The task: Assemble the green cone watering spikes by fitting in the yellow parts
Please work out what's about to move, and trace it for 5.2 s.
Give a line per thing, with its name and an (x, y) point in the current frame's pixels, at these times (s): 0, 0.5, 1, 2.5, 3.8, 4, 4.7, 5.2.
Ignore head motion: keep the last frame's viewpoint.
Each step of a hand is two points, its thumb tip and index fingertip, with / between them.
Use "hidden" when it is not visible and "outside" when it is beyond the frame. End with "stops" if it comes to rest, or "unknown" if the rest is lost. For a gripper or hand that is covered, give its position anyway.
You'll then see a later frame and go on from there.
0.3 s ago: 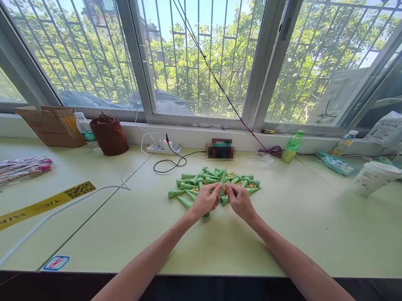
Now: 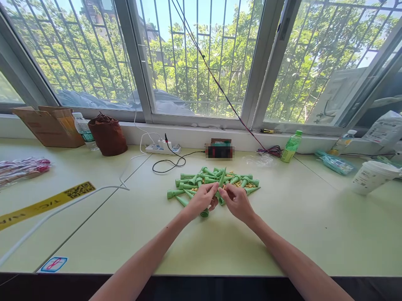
green cone watering spike: (222, 180) (223, 183) (222, 183) (214, 189) stops
left hand: (221, 184)/(218, 195) (223, 188)/(215, 199) (224, 188)/(217, 197) (216, 195)/(212, 197) (219, 187)/(216, 183) (219, 188)/(216, 183) (220, 189)/(215, 183) (221, 187)/(216, 175)
right hand: (221, 190)/(229, 198) (218, 194)/(229, 202) (220, 191)/(229, 200) (228, 192)/(225, 192) (223, 194)/(222, 197) (223, 196)/(222, 198) (223, 195)/(223, 200) (228, 181)/(228, 182)

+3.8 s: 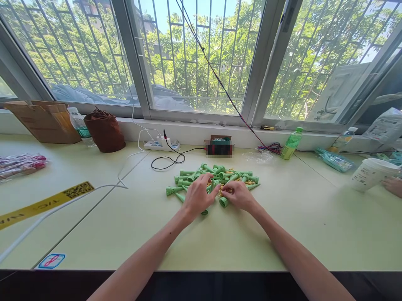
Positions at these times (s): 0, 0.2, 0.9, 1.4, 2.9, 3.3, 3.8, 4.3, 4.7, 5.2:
small yellow valve part: hidden hidden hidden (225, 179) (228, 177) (228, 177) (225, 180) (222, 183) (220, 184) (218, 186)
left hand: (219, 185)/(215, 180) (219, 186)/(215, 181) (219, 186)/(214, 181) (220, 184)/(215, 172) (219, 187)/(219, 189) (219, 188)/(218, 190) (213, 176)/(210, 181) stops
right hand: (223, 191)/(222, 194) (222, 193)/(222, 195) (223, 193)/(222, 197) (227, 179)/(227, 180) (229, 177)/(227, 178) (228, 177)/(227, 179) (225, 180)/(224, 184) (223, 183)/(222, 186) (220, 185)/(220, 187) (219, 187)/(217, 187)

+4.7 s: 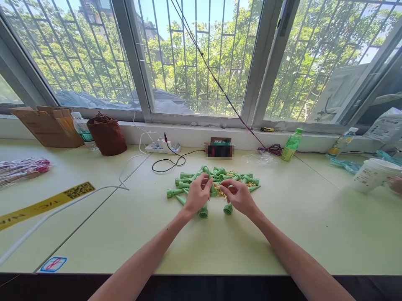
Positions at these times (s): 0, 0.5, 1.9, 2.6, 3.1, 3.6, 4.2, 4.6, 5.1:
right hand: (220, 187)/(220, 188) (219, 189)/(218, 188) (220, 187)/(220, 193) (220, 187)/(218, 188) (219, 188)/(219, 188) (219, 188)/(219, 189) (219, 188)/(219, 190) (220, 187)/(220, 193) (220, 186)/(225, 197)

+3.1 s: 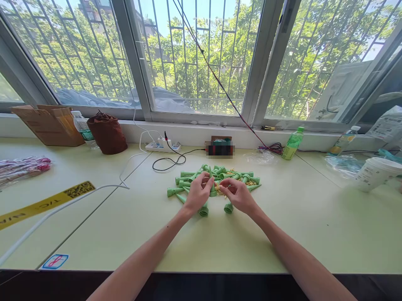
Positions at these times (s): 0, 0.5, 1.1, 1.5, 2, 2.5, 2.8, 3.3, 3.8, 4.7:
right hand: (220, 186)/(219, 187) (220, 187)/(219, 188) (220, 187)/(219, 189) (221, 186)/(221, 191) (221, 185)/(225, 196) (221, 187)/(225, 196) (219, 189)/(220, 192) (220, 188)/(225, 198) (220, 188)/(222, 195) (221, 187)/(222, 193)

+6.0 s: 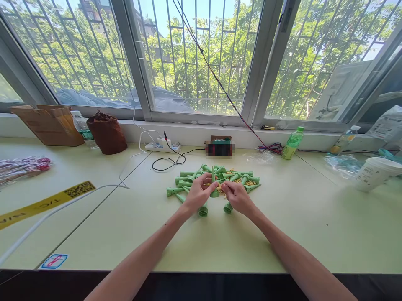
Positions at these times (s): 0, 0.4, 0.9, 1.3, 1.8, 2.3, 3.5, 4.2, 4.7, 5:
green cone watering spike: (214, 184) (215, 184) (216, 183) (215, 183) (215, 183) (215, 184) (214, 187) (214, 185) (181, 164) (169, 169)
left hand: (219, 182)/(219, 181) (219, 181)/(220, 177) (220, 181)/(222, 180) (220, 182)/(222, 180) (222, 184)/(220, 187) (222, 184)/(221, 187) (221, 183)/(217, 185) (221, 185)/(216, 191) (186, 161)/(185, 166) (174, 166)/(174, 170)
right hand: (221, 184)/(229, 194) (222, 184)/(230, 195) (216, 190)/(223, 199) (216, 190)/(225, 200) (215, 192)/(224, 202) (215, 192)/(224, 201) (221, 185)/(229, 196) (225, 180)/(231, 191) (222, 187)/(225, 193) (222, 187)/(225, 194)

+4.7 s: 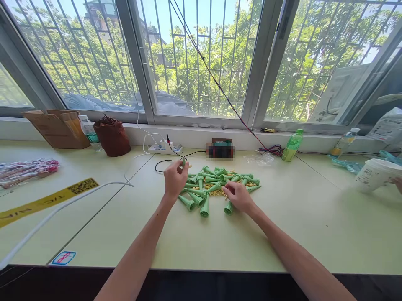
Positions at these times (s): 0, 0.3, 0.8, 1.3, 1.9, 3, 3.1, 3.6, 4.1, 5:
green cone watering spike: (183, 166) (172, 170) (170, 172) (172, 177) stops
green cone watering spike: (214, 187) (214, 187) (214, 187) (214, 187) (214, 188) (217, 183) (218, 182) (223, 178) (221, 179) (216, 176)
left hand: (188, 163)/(187, 168) (176, 167)/(176, 172) (176, 168)/(172, 169) (207, 182)/(203, 188) (211, 195)/(206, 194) (217, 189)/(223, 180) (218, 189)/(222, 180) (223, 194)/(221, 178) (223, 193)/(221, 181) (220, 187)/(217, 181)
right hand: (223, 188)/(226, 194) (223, 188)/(226, 194) (223, 188)/(225, 195) (223, 188)/(226, 195) (224, 187)/(226, 193) (220, 185)/(219, 181) (220, 186)/(219, 181) (221, 187)/(225, 176) (219, 190)/(223, 176) (226, 184)/(223, 180)

